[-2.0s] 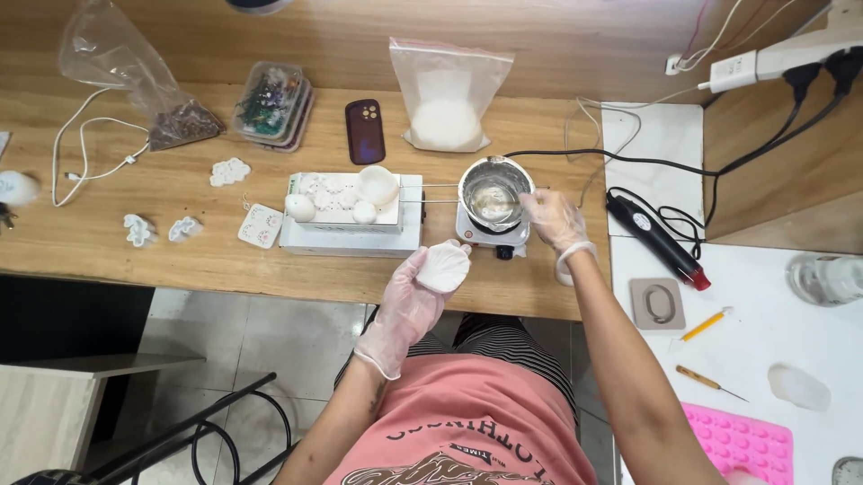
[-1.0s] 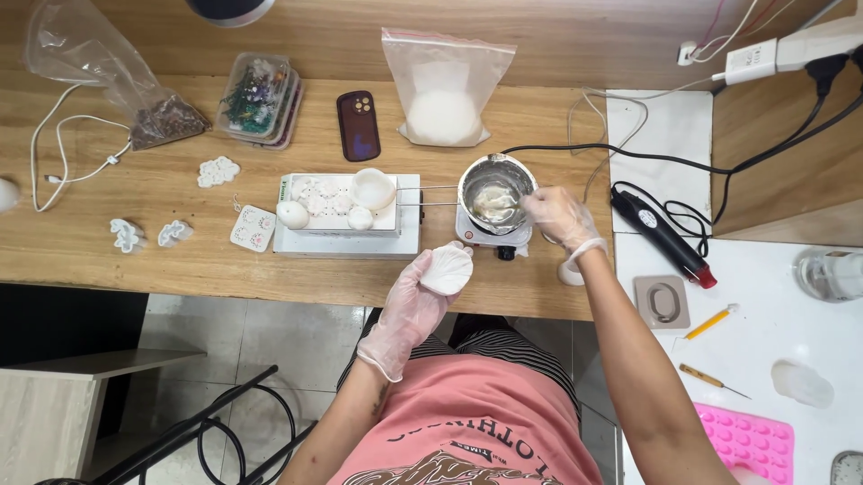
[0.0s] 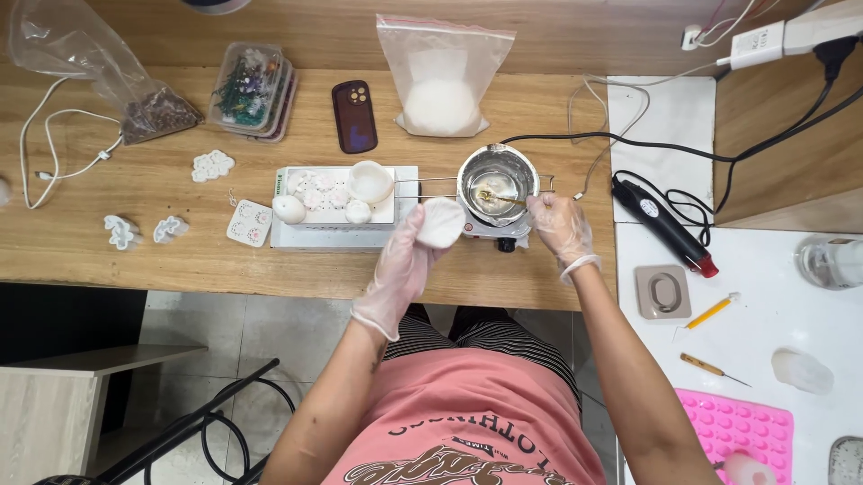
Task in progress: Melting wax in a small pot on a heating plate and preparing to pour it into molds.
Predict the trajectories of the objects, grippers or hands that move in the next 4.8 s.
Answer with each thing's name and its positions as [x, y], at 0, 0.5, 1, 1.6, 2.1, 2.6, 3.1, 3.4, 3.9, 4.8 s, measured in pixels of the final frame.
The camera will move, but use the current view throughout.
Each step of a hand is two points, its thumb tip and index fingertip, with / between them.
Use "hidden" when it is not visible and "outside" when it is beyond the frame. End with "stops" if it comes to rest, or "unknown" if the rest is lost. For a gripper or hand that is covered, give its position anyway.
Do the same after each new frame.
white round silicone mold: [440, 222] [460, 186] [473, 185] [463, 186] [472, 185] [470, 183] [473, 190] [468, 184] [465, 185] [471, 192]
small gold spoon: [507, 199] [524, 191] [527, 189] [516, 205] [518, 196] [503, 210] [509, 198] stops
left hand: [414, 207]/[440, 201] [439, 174]/[461, 172] [454, 176]/[472, 174] [447, 174]/[468, 171] [455, 178]/[473, 173] [465, 178]/[479, 173] [458, 178]/[475, 177] [460, 177]/[472, 170] [457, 178]/[470, 171] [455, 183]/[472, 178]
right hand: [528, 197]/[530, 218] [554, 199]/[551, 220] [553, 201]/[553, 232] [543, 212]/[538, 231] [545, 211]/[549, 238] [528, 209]/[528, 235] [536, 215]/[536, 240] [537, 206]/[535, 233] stops

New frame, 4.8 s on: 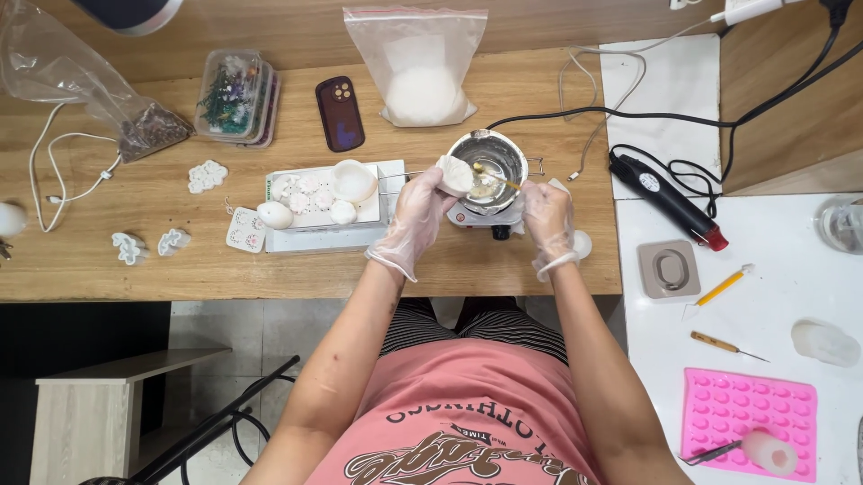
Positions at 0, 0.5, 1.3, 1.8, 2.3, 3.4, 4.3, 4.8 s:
small gold spoon: [499, 178] [494, 174] [481, 182] [505, 175] [486, 176] [484, 177] [468, 179] [501, 189]
right hand: [524, 181]/[522, 209] [519, 185]/[525, 215] [511, 190]/[512, 217] [523, 177]/[527, 202] [518, 181]/[520, 212] [510, 185]/[510, 210] [493, 189]/[497, 214] [522, 189]/[524, 213]

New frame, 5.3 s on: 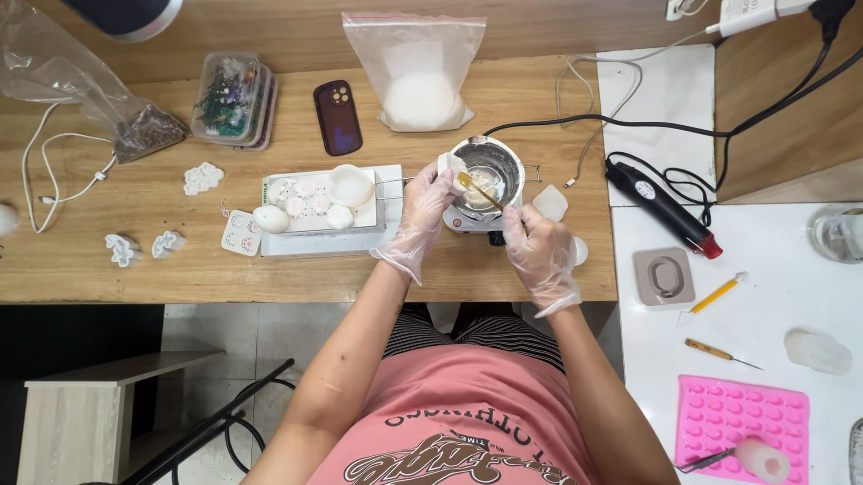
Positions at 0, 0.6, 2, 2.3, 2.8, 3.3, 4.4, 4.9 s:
small gold spoon: [483, 194] [500, 188] [499, 178] [494, 196] [494, 187] [499, 182] [493, 180] [507, 176]
left hand: [450, 168]/[459, 159] [450, 169]/[463, 170] [438, 165]/[450, 176] [439, 168]/[447, 179] [431, 165]/[442, 173] [431, 169]/[443, 175] [435, 168]/[449, 173] [439, 170]/[451, 174]
right hand: [509, 207]/[518, 239] [523, 189]/[519, 215] [519, 190]/[522, 212] [518, 192]/[523, 219] [512, 197]/[518, 224] [525, 187]/[523, 217] [526, 185]/[527, 214] [526, 179]/[530, 210]

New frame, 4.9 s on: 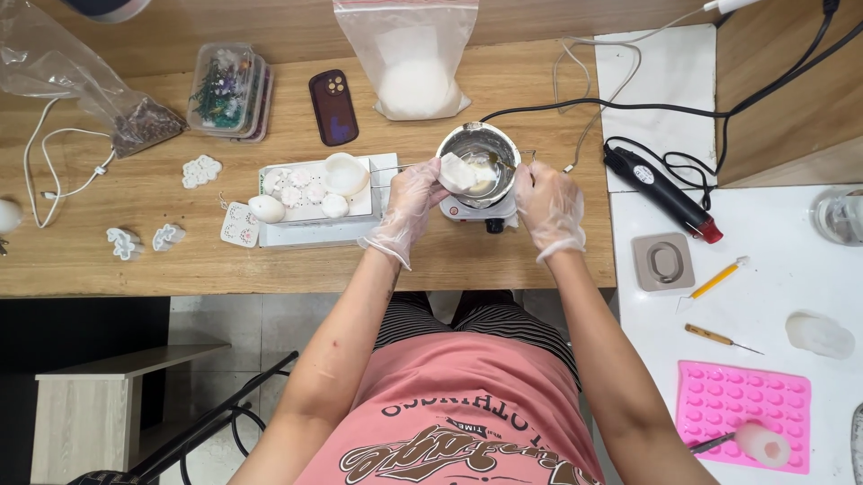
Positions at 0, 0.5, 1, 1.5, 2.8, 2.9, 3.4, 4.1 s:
white round silicone mold: [457, 172] [455, 171] [454, 171] [466, 172] [442, 186] [444, 186] [457, 189] [455, 178]
small gold spoon: [504, 164] [503, 169] [503, 178] [487, 166] [481, 200] [481, 203] [485, 184] [501, 190]
left hand: [436, 159]/[448, 163] [435, 160]/[444, 162] [433, 160]/[443, 162] [438, 156]/[454, 161] [426, 174]/[430, 178] [425, 174]/[431, 177] [435, 173]/[442, 176] [440, 164]/[448, 166]
right hand: [523, 167]/[529, 198] [525, 169]/[526, 187] [532, 179]/[529, 197] [510, 178]/[520, 206] [504, 197]/[508, 221] [504, 201]/[505, 225] [503, 198]/[502, 217] [526, 187]/[529, 216]

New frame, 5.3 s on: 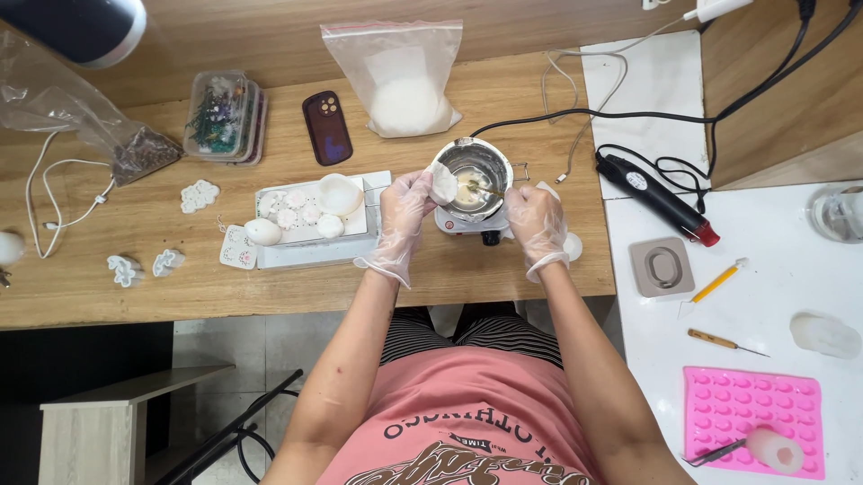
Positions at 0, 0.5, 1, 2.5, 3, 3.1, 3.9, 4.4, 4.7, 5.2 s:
small gold spoon: [487, 190] [470, 179] [471, 179] [471, 175] [493, 168] [497, 170] [471, 177] [498, 175] [493, 176] [474, 181]
right hand: [512, 189]/[516, 214] [496, 190]/[498, 214] [492, 191]/[501, 212] [495, 191]/[504, 212] [516, 176]/[522, 204] [518, 173]/[524, 202] [497, 188]/[505, 211] [519, 176]/[525, 200] [521, 178]/[519, 201] [505, 188]/[511, 211]

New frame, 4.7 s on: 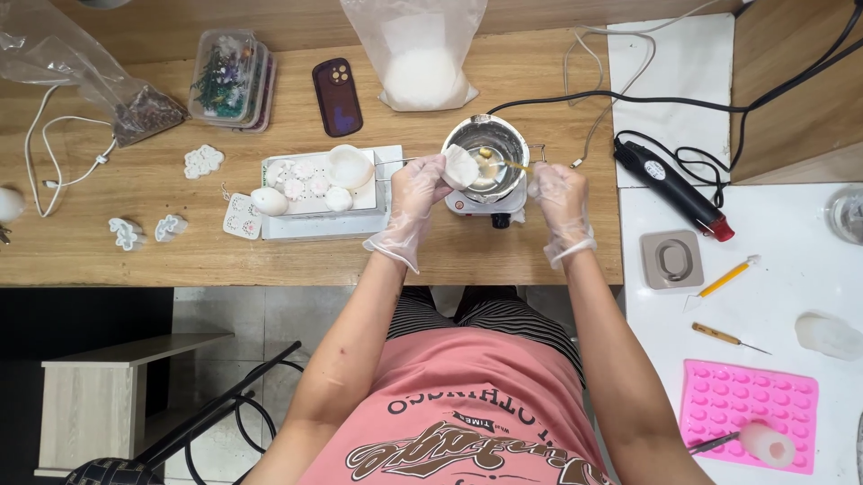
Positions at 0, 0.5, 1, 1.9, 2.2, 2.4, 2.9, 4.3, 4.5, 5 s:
small gold spoon: [506, 162] [488, 166] [503, 169] [492, 164] [510, 164] [497, 170] [485, 173] [482, 171] [503, 163] [499, 159]
right hand: [535, 165]/[531, 189] [520, 175]/[524, 199] [526, 166]/[527, 189] [516, 177]/[522, 199] [528, 165]/[529, 184] [525, 172]/[524, 193] [511, 187]/[519, 213] [513, 180]/[517, 206] [524, 175]/[528, 204] [524, 167]/[525, 199]

